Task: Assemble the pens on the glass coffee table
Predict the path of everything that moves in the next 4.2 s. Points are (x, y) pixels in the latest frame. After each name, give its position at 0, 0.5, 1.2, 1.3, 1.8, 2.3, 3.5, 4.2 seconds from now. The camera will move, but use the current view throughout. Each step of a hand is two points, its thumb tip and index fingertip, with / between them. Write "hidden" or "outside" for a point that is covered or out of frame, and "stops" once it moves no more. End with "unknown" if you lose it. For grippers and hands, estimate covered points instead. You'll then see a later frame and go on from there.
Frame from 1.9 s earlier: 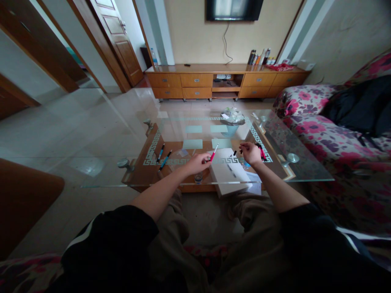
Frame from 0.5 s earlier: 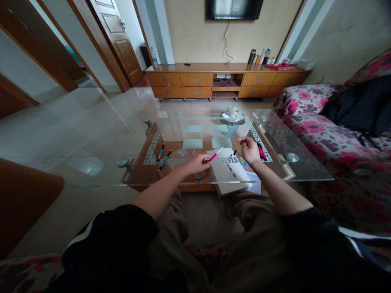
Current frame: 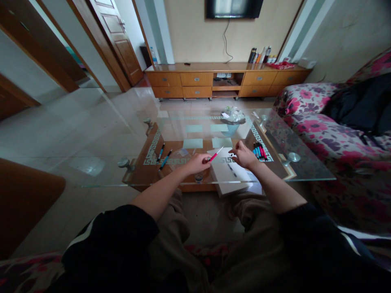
black pen front section: hidden hidden hidden hidden hidden hidden (228, 146) (221, 150)
right hand: (232, 158)/(229, 153) (229, 158)/(228, 155) (228, 145)/(228, 146) (227, 145)/(227, 146) (224, 149)/(225, 150) (232, 144)/(229, 141) (231, 143)/(232, 142) (223, 151)/(225, 149)

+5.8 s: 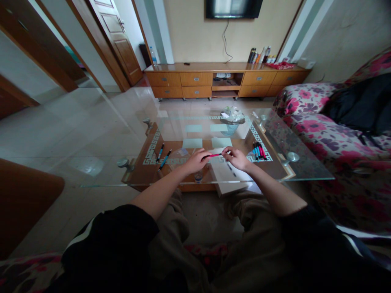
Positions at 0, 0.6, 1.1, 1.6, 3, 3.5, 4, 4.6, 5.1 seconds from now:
black pen grip sleeve: hidden hidden hidden hidden (232, 145) (229, 146) (227, 146) (225, 148) (222, 152)
right hand: (221, 152)/(223, 157) (222, 153)/(223, 158) (221, 156)/(223, 160) (223, 153)/(222, 150) (234, 146)/(236, 144) (232, 146)/(233, 143) (229, 146)/(231, 143) (227, 149)/(229, 146) (224, 152)/(226, 149)

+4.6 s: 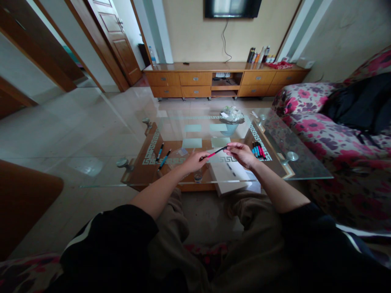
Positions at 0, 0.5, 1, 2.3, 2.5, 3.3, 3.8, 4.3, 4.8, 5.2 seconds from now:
black pen grip sleeve: (225, 147) (221, 151) (220, 153) (219, 157) (218, 156) (213, 155) stops
small pen tip cone: hidden hidden hidden hidden hidden (231, 154) (229, 152) (221, 154) (220, 156) (219, 156)
right hand: (227, 148)/(229, 145) (224, 152)/(226, 149) (221, 157)/(222, 153) (219, 158)/(221, 160) (219, 158)/(219, 158) (232, 154)/(231, 152) (229, 153)/(228, 153) (220, 156)/(221, 154) stops

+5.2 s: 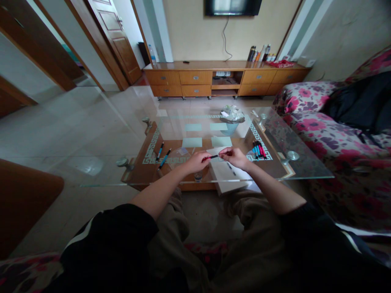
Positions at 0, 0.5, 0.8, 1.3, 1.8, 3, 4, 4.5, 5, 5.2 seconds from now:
pink pen: (210, 158) (210, 158) (210, 158) (210, 158) (211, 158) (214, 153) (244, 143) (255, 148) stops
black pen grip sleeve: (214, 156) (215, 157) (215, 157) (215, 157) (215, 157) (222, 148) (241, 138) hidden hidden hidden
small pen tip cone: (219, 155) (220, 156) (220, 156) (220, 157) (219, 157) (226, 146) (239, 136) hidden hidden hidden
left hand: (209, 160)/(213, 159) (210, 160)/(214, 160) (210, 160)/(214, 159) (210, 160)/(215, 159) (211, 158)/(213, 159) (211, 160)/(214, 158) (211, 161)/(214, 152) (211, 161)/(215, 156) (190, 149)/(191, 148) (166, 146)/(165, 143)
right hand: (219, 156)/(219, 156) (220, 154)/(221, 160) (219, 156)/(221, 160) (219, 156)/(221, 160) (219, 155)/(220, 161) (226, 143)/(226, 151) (247, 150)/(247, 150) (255, 153)/(259, 151) (252, 150)/(253, 150) (246, 148)/(247, 149)

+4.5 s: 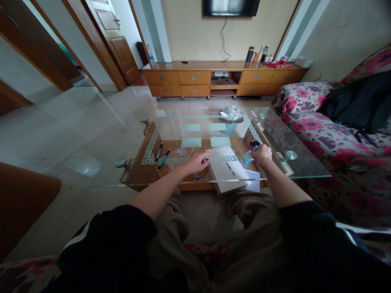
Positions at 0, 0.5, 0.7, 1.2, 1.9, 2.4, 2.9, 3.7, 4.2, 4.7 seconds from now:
blue pen with black grip: (159, 151) (159, 151) (159, 150) (158, 147) (205, 156) stops
left hand: (210, 162)/(213, 156) (189, 149)/(190, 149) (165, 146)/(164, 143) (158, 149)/(158, 146) (205, 158)/(206, 157) (208, 159)/(209, 155) stops
right hand: (253, 153)/(258, 151) (251, 150)/(252, 150) (245, 148)/(246, 149) (242, 148)/(243, 149) (218, 149)/(216, 157) (215, 151)/(218, 160) (215, 153)/(217, 160) (214, 157)/(216, 161) (215, 152)/(217, 161) (215, 155)/(217, 160)

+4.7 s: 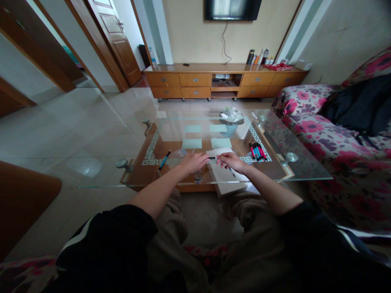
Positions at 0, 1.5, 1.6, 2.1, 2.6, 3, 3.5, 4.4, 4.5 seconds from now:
small pen tip cone: (217, 158) (216, 157) (216, 157) (217, 156) (217, 155) (217, 155) (218, 154) (233, 153) (233, 154)
right hand: (216, 156)/(218, 162) (216, 158)/(217, 158) (216, 158)/(217, 158) (216, 157)/(217, 157) (217, 157)/(217, 157) (217, 157)/(217, 156) (218, 156)/(218, 155) (235, 154)/(233, 154) (235, 154)/(233, 154)

